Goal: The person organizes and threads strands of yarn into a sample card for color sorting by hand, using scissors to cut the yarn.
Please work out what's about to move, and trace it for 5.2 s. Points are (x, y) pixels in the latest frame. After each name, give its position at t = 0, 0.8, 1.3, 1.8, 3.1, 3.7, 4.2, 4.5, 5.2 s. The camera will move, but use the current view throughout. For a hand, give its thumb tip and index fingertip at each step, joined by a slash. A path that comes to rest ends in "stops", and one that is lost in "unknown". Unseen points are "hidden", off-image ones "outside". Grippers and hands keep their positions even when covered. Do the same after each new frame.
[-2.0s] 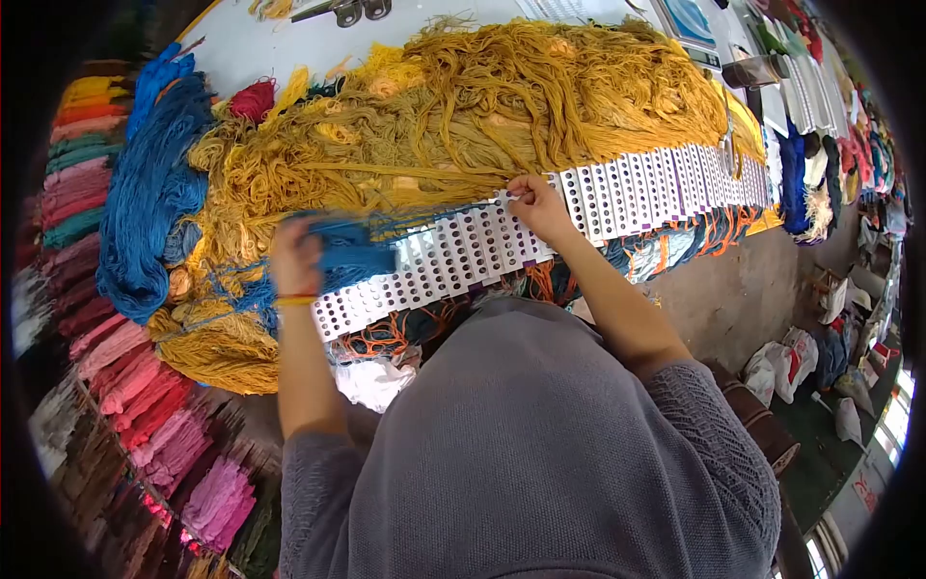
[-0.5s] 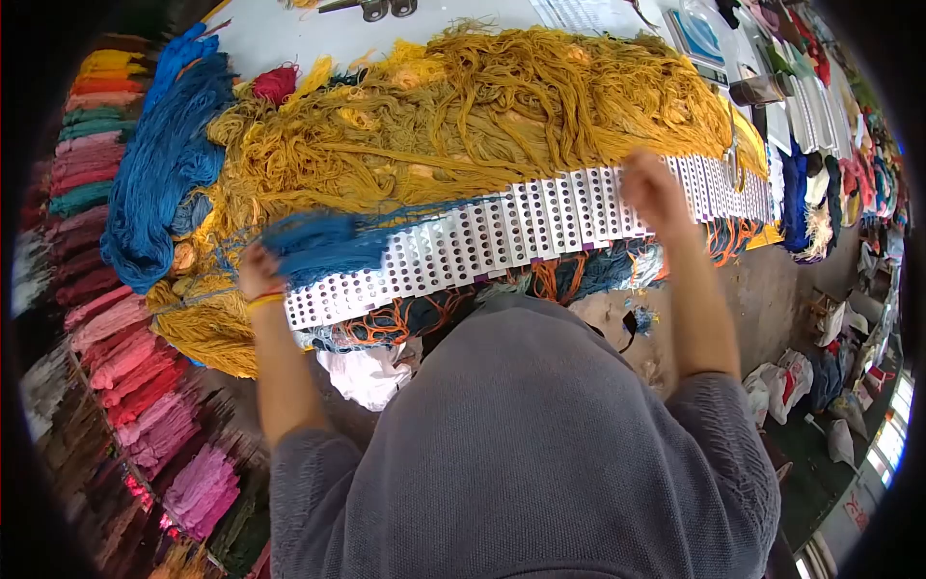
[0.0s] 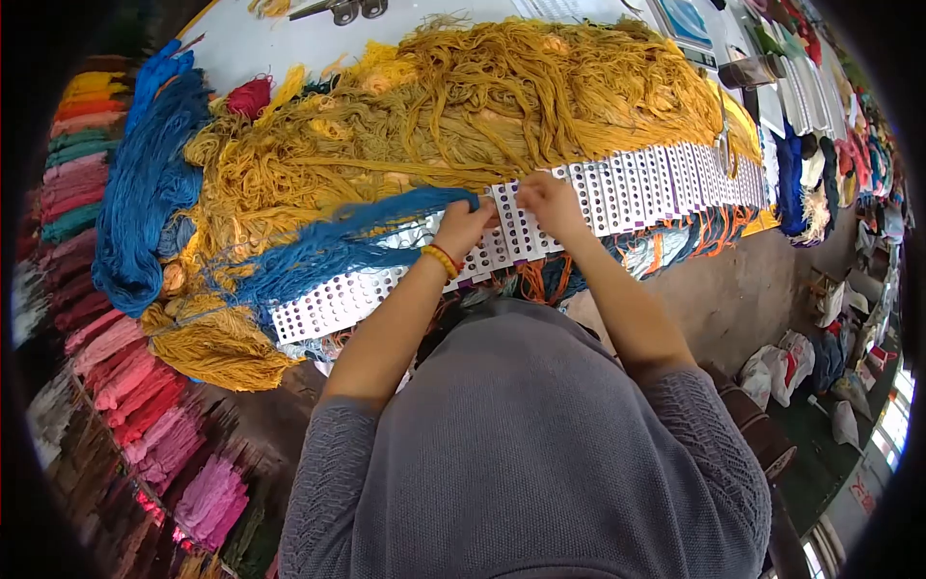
loose bundle of teal-blue yarn strands: (336, 246) (349, 241) (343, 239) (343, 244) (270, 269) (337, 245) (357, 241) (358, 236) (304, 259)
left hand: (491, 202)/(494, 206) (498, 192)/(494, 199) (489, 190)/(496, 195) (298, 221)/(306, 220) (184, 288)/(191, 290) (501, 196)/(502, 199) (509, 190)/(507, 195) (504, 189)/(510, 187) (238, 240)/(255, 241)
right hand: (526, 189)/(526, 186) (512, 190)/(515, 188) (516, 194)/(519, 187) (511, 202)/(513, 184) (724, 225)/(722, 226) (526, 183)/(529, 180) (524, 187)/(527, 183) (528, 190)/(531, 184) (521, 195)/(527, 180)

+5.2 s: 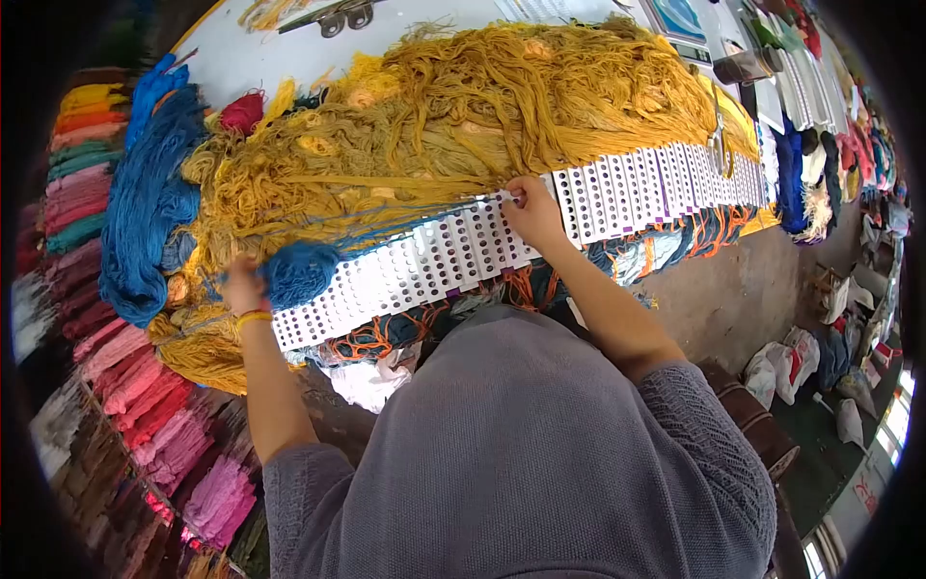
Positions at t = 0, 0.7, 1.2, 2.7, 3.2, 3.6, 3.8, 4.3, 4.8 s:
loose bundle of teal-blue yarn strands: (299, 271) (320, 272) (277, 266) (383, 244) (351, 248) (354, 250) (376, 240) (332, 255) (356, 261)
left hand: (236, 255)/(252, 256) (412, 221)/(428, 222) (335, 214)/(347, 214) (360, 201)/(371, 205) (442, 202)/(439, 202) (465, 242)/(452, 233) (361, 223)/(363, 227) (262, 206)/(274, 215) (444, 197)/(481, 199)
right hand: (505, 205)/(510, 189) (470, 226)/(468, 230) (692, 156)/(681, 155) (532, 197)/(536, 180) (525, 200)/(527, 188) (523, 204)/(526, 189) (522, 204)/(526, 189) (518, 203)/(526, 190) (466, 226)/(465, 228)

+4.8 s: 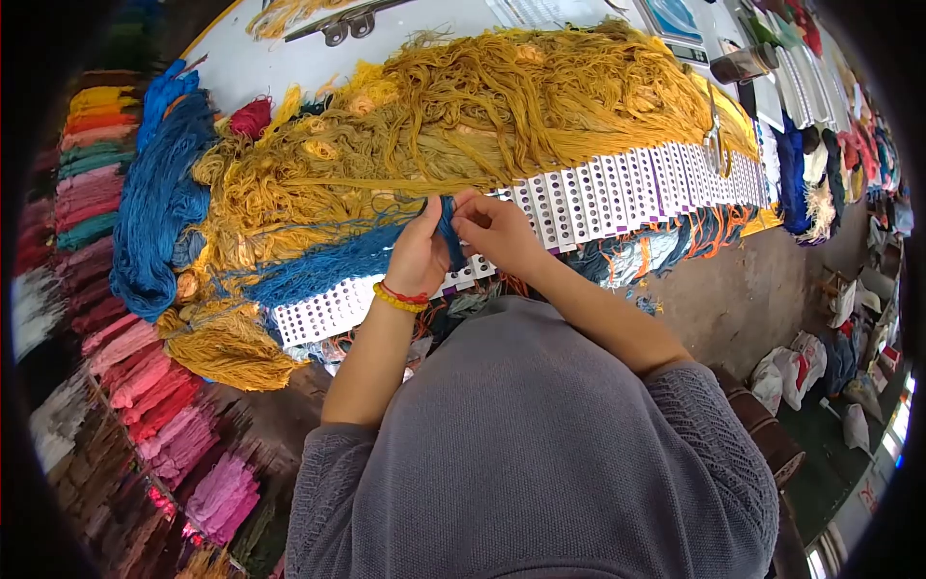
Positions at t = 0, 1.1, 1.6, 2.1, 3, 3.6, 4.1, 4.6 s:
loose bundle of teal-blue yarn strands: (352, 256) (353, 246) (336, 237) (362, 235) (367, 230) (301, 253) (344, 246) (340, 249)
left hand: (433, 196)/(470, 198) (308, 238)/(313, 236) (473, 194)/(473, 208) (519, 195)/(518, 198) (524, 196)/(533, 192) (348, 210)/(363, 208) (451, 198)/(476, 197) (450, 207)/(472, 205)
right hand: (456, 224)/(456, 226) (558, 156)/(556, 160) (587, 166)/(583, 160) (536, 191)/(539, 189) (535, 193)/(537, 191) (509, 201)/(512, 191) (469, 220)/(466, 222) (465, 227)/(464, 228)

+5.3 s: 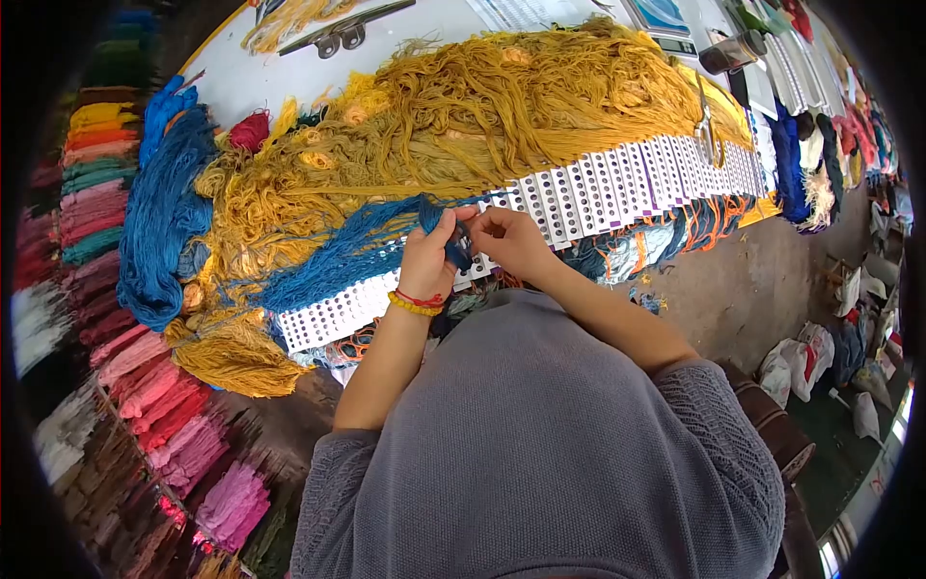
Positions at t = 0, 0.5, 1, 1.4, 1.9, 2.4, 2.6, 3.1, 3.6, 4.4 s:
loose bundle of teal-blue yarn strands: (344, 255) (354, 250) (319, 243) (374, 232) (385, 227) (373, 237) (327, 255) (349, 248) (340, 253) (384, 241)
left hand: (447, 209)/(470, 211) (428, 203)/(444, 208) (395, 189)/(404, 198) (519, 186)/(523, 187) (525, 185)/(521, 190) (459, 191)/(460, 197) (265, 241)/(275, 235) (426, 191)/(478, 189) (445, 208)/(460, 205) (332, 212)/(335, 218)
right hand: (475, 238)/(475, 237) (510, 221)/(512, 222) (677, 143)/(668, 141) (539, 177)/(541, 175) (540, 183)/(543, 178) (541, 188)/(543, 174) (540, 186)/(543, 170) (465, 220)/(464, 223) (463, 224)/(464, 229) (600, 138)/(601, 149)

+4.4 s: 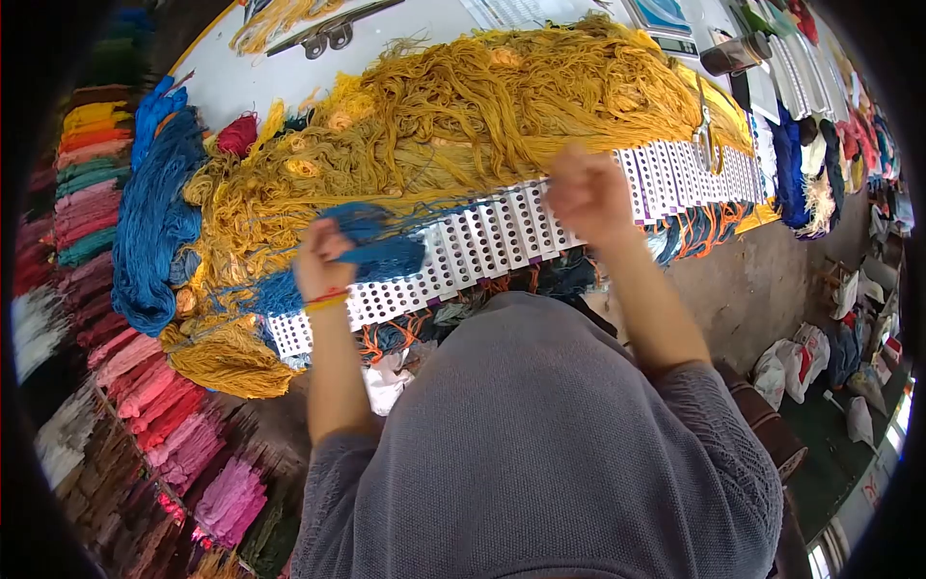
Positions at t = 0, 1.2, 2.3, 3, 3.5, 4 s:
loose bundle of teal-blue yarn strands: (368, 255) (381, 235) (328, 255) (338, 256) (325, 261) (391, 230)
left hand: (315, 226)/(318, 233) (533, 185)/(528, 190) (378, 201)/(407, 202) (446, 205)/(471, 204) (246, 248)/(252, 253) (548, 186)/(555, 187)
right hand: (588, 154)/(589, 165) (546, 181)/(547, 180) (501, 201)/(500, 195) (463, 229)/(462, 230) (766, 155)/(763, 163) (561, 179)/(562, 176)

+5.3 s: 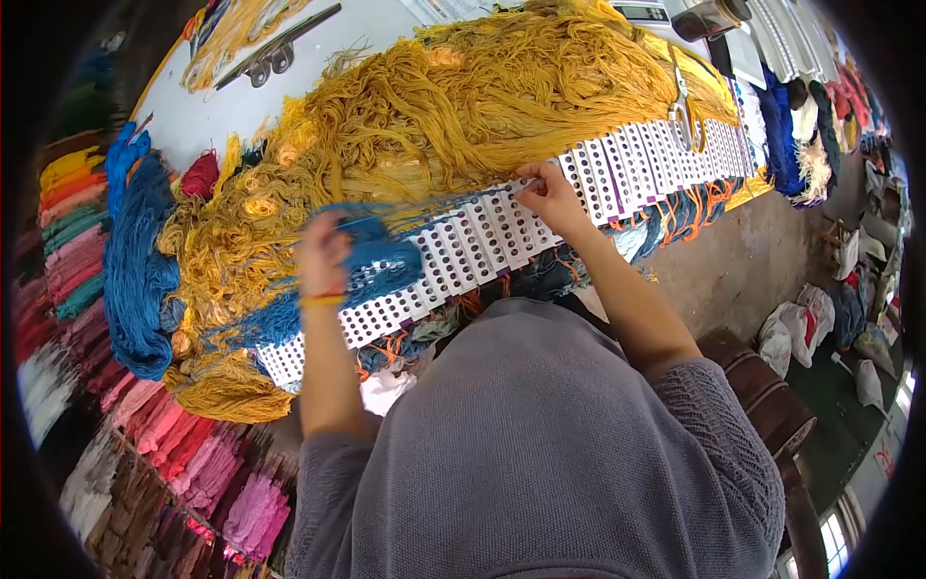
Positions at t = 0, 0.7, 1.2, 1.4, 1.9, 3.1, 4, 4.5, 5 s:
loose bundle of teal-blue yarn strands: (365, 263) (307, 306) (311, 302) (316, 296) (309, 288) (374, 251) (326, 282) (320, 296) (314, 284)
left hand: (329, 219)/(334, 220) (393, 233)/(448, 219) (417, 239)/(439, 239) (429, 237)/(444, 238) (233, 272)/(242, 281) (510, 191)/(512, 190) (428, 212)/(467, 210) (429, 235)/(453, 227) (234, 284)/(237, 278)
right hand: (517, 196)/(520, 175) (436, 252)/(436, 253) (446, 250)/(450, 251) (455, 251)/(458, 249) (777, 139)/(769, 141) (542, 186)/(542, 177) (458, 239)/(457, 241) (454, 252)/(455, 255) (782, 151)/(777, 152)

